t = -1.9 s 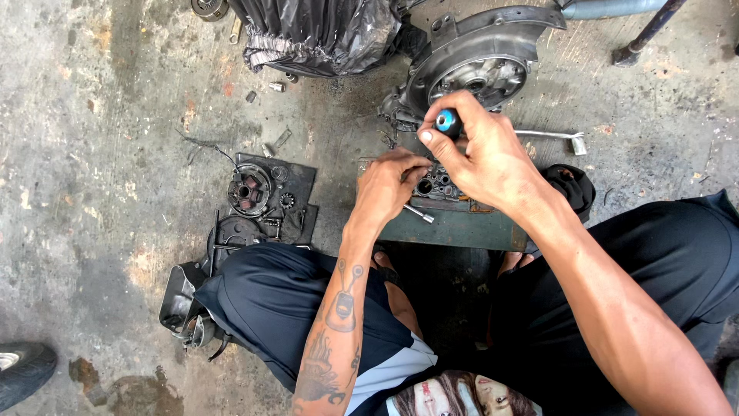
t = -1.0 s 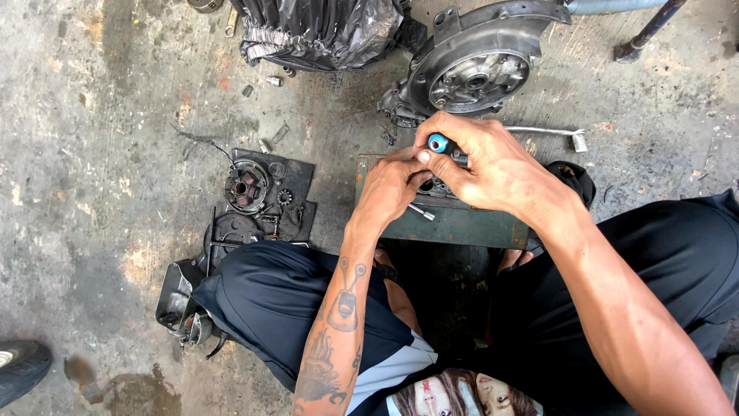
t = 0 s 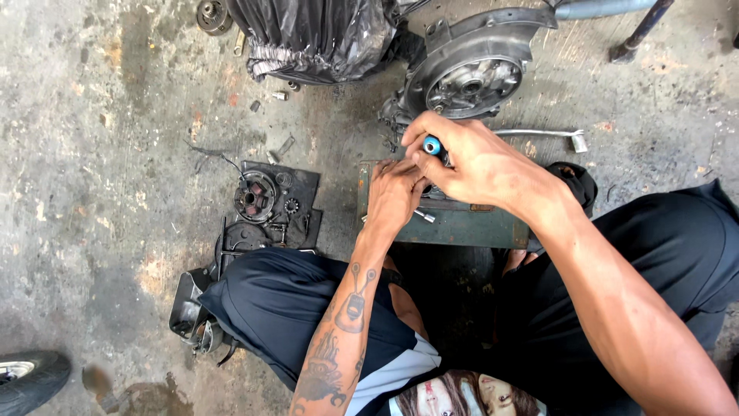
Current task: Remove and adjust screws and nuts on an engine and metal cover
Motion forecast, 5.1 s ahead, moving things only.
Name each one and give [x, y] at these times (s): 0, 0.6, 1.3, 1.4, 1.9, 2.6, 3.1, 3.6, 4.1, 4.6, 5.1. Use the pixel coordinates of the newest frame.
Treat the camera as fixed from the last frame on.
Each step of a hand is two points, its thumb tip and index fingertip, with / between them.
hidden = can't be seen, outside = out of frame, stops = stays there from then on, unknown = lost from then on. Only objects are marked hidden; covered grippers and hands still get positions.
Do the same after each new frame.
blue and black screwdriver: [433, 147] [432, 156] [424, 164] [422, 165] [417, 171] [534, 200] [498, 219] [491, 217] [475, 225] [490, 215] [476, 201]
left hand: [428, 183]/[423, 187] [423, 183]/[419, 186] [430, 175]/[430, 179] [430, 183]/[422, 189] [427, 184]/[425, 183] [431, 179]/[422, 183] [427, 182]/[427, 180] [486, 245]/[477, 222] [463, 244]/[463, 226] [434, 226]/[428, 229] [404, 208]/[401, 207]
right hand: [421, 162]/[411, 150] [404, 156]/[405, 163] [435, 109]/[439, 164] [419, 124]/[422, 175] [383, 157]/[397, 190] [592, 179]/[582, 189] [530, 185]/[525, 183] [512, 186]/[507, 183] [503, 193]/[496, 201] [534, 192]/[520, 194] [525, 191]/[514, 189]

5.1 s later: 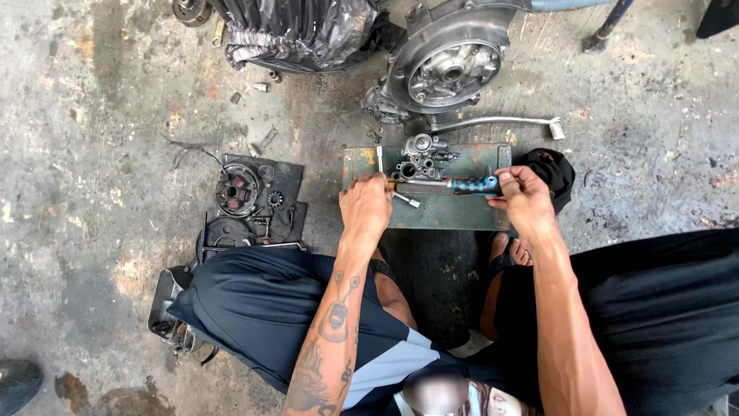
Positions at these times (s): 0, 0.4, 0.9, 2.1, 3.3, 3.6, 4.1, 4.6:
blue and black screwdriver: [460, 185] [446, 190] [440, 198] [437, 196] [437, 196] hidden hidden hidden
small carburetor jet screw: [391, 181] hidden hidden [355, 235] hidden hidden hidden hidden
left hand: [389, 194]/[386, 193] [390, 198]/[388, 186] [385, 199]/[385, 193] [353, 234]/[359, 238] [286, 325]/[295, 320] [288, 321]/[292, 316] [196, 344]/[199, 338] [200, 347]/[203, 338]
right hand: [506, 174]/[496, 173] [485, 181]/[477, 179] [455, 212]/[456, 191] [365, 235]/[356, 231] [289, 324]/[290, 327] [287, 320]/[287, 322] [193, 286]/[202, 284] [172, 281]/[185, 279]

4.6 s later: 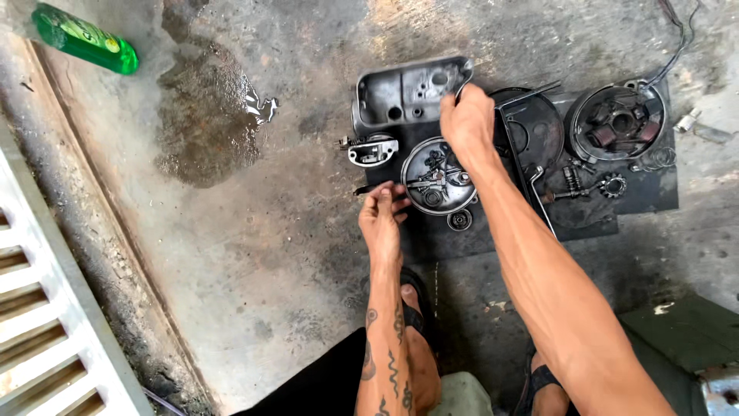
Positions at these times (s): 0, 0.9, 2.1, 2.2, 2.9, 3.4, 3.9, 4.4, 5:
oblong metal cover with holes: [412, 92] [418, 248] [392, 265] stops
small carburetor jet screw: hidden hidden hidden hidden [415, 342] [438, 352] [429, 345] [420, 350] [416, 347]
thin metal wire: hidden hidden hidden [422, 231] hidden hidden [441, 339] [433, 335] [432, 343]
left hand: [385, 191]/[392, 184] [409, 260]/[405, 264] [405, 259]/[411, 256] [403, 255]/[393, 232] [410, 335]/[421, 328] [426, 346]/[439, 349] [422, 336]/[432, 336] [413, 354]/[423, 356] [409, 345]/[419, 359]
right hand: [450, 96]/[451, 107] [446, 262]/[445, 271] [439, 214]/[439, 202] [430, 233]/[431, 220] [427, 341]/[420, 330] [482, 372]/[471, 379] [445, 349]/[444, 334] [435, 343]/[435, 323] [444, 343]/[436, 351]

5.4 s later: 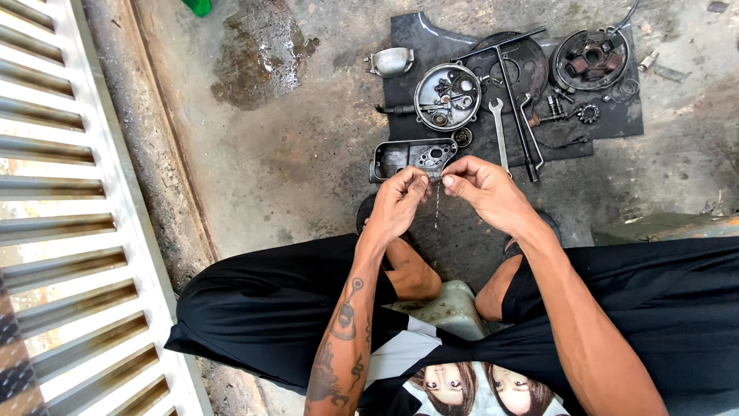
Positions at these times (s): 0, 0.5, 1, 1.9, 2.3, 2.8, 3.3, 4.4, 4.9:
oblong metal cover with holes: [412, 159] [412, 159] [412, 159] [413, 164] [413, 166] [419, 155] [430, 165] [442, 166] [426, 168]
thin metal wire: [441, 179] [438, 178] [443, 168] [458, 172] [456, 177] [471, 171] hidden hidden hidden
left hand: [424, 178]/[429, 192] [419, 172]/[425, 194] [410, 170]/[424, 175] [410, 178]/[415, 198] [405, 179]/[410, 190] [400, 176]/[401, 191] [414, 190]/[415, 203] [432, 193]/[429, 209] [418, 187]/[419, 201]
right hand: [446, 179]/[442, 177] [446, 175]/[441, 184] [451, 176]/[448, 165] [463, 176]/[466, 169] [460, 182]/[465, 175] [469, 180]/[480, 167] [441, 199]/[447, 192] [448, 189]/[457, 176] [454, 187]/[461, 177]

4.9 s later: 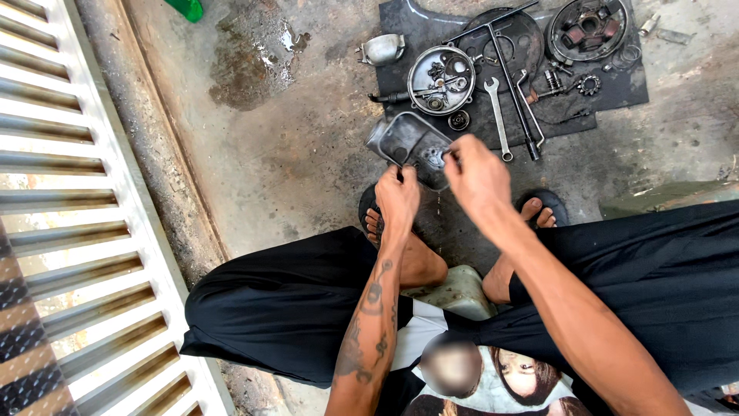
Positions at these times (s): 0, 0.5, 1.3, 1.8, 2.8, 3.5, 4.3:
thin metal wire: hidden [452, 159] [440, 161] [437, 163] [433, 168] hidden hidden
left hand: [409, 169]/[411, 183] [402, 173]/[409, 185] [406, 166]/[414, 161] [414, 164]/[425, 157] [422, 161]/[427, 165] [423, 160]/[427, 157] [420, 157]/[425, 155]
right hand: [444, 165]/[450, 155] [458, 164]/[463, 157] [445, 163]/[448, 158] [443, 163]/[448, 158] [440, 174]/[439, 165] [439, 167]/[440, 159] [432, 167]/[437, 165]

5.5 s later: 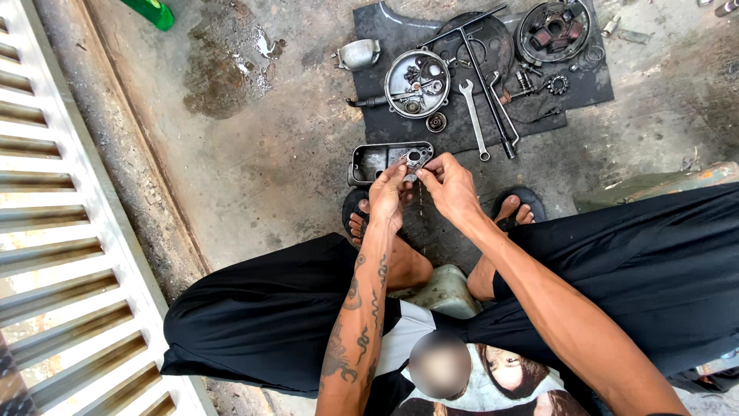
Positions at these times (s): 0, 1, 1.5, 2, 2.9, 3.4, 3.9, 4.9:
left hand: [405, 166]/[405, 162] [407, 161]/[407, 161] [410, 165]/[409, 164] [410, 163]/[410, 162] [409, 166]/[407, 163] [415, 168]/[416, 171] [415, 169]/[418, 178] [425, 194]/[425, 202]
right hand: [421, 172]/[427, 169] [420, 169]/[427, 172] [417, 171]/[423, 177] [422, 167]/[418, 190] [419, 175]/[419, 197] [425, 177]/[419, 197] [424, 179]/[422, 185] [434, 190]/[437, 221]

